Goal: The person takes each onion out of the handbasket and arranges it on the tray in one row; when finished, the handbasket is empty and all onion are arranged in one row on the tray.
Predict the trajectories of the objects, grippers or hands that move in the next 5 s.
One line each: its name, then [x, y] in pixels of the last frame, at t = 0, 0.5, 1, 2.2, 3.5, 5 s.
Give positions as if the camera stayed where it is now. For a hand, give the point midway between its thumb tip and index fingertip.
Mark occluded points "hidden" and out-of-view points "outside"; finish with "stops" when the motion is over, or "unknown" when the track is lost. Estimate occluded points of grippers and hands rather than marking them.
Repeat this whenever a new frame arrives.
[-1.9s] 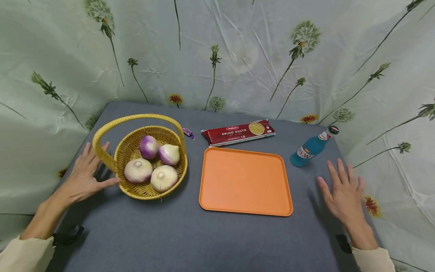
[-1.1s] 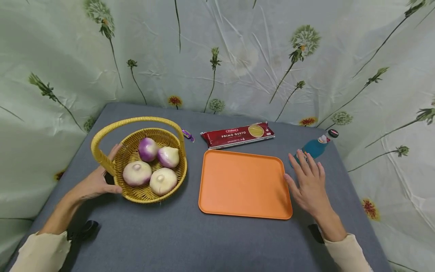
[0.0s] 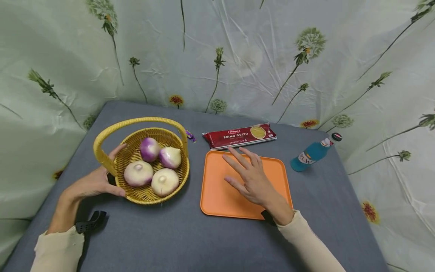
white and purple onion: [165, 182] [165, 182] [165, 182] [163, 184] [162, 183] [198, 173]
right hand: [222, 167] [191, 173] [174, 175] [152, 186] [152, 186] [191, 174]

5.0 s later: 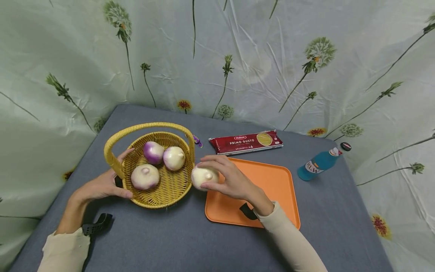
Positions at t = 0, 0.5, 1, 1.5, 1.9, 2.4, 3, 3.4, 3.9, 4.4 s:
white and purple onion: [205, 178] [218, 176] [222, 177] stops
right hand: [198, 179] [210, 175] [215, 176] [216, 179] [215, 178] [216, 177] [216, 176] [213, 174] [201, 176] [179, 179]

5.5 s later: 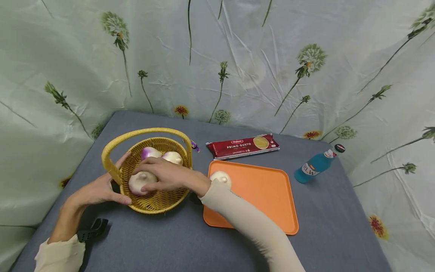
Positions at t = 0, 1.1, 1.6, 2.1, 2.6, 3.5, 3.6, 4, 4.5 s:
white and purple onion: [143, 183] [142, 185] [143, 186] [144, 185] [154, 183] [194, 178] [198, 178] [211, 177] [230, 176]
right hand: [133, 183] [135, 188] [136, 188] [137, 187] [148, 185] [189, 181] [193, 181] [205, 181] [225, 179]

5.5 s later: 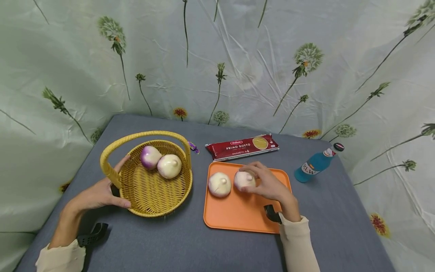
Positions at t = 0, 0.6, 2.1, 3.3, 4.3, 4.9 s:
right hand: [238, 181] [236, 187] [222, 178] [157, 184] [155, 172] [156, 173]

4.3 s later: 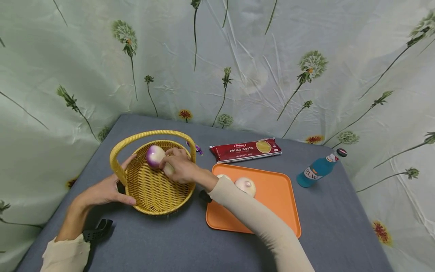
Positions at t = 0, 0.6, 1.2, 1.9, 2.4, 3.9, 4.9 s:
white and purple onion: [173, 166] [172, 166] [167, 172] [176, 180] [192, 187] [251, 186] [272, 186]
right hand: [161, 171] [161, 172] [155, 179] [164, 186] [181, 192] [241, 185] [263, 185]

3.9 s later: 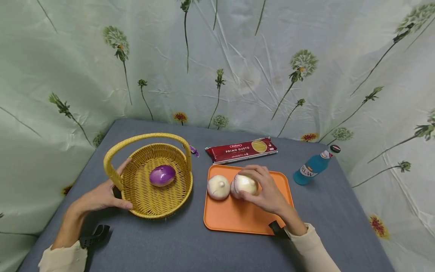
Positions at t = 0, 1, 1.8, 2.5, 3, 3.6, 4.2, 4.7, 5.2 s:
white and purple onion: [246, 185] [267, 185] [265, 190] stops
right hand: [237, 185] [259, 184] [256, 189] [256, 186] [243, 183] [212, 186] [170, 190] [156, 179] [153, 179]

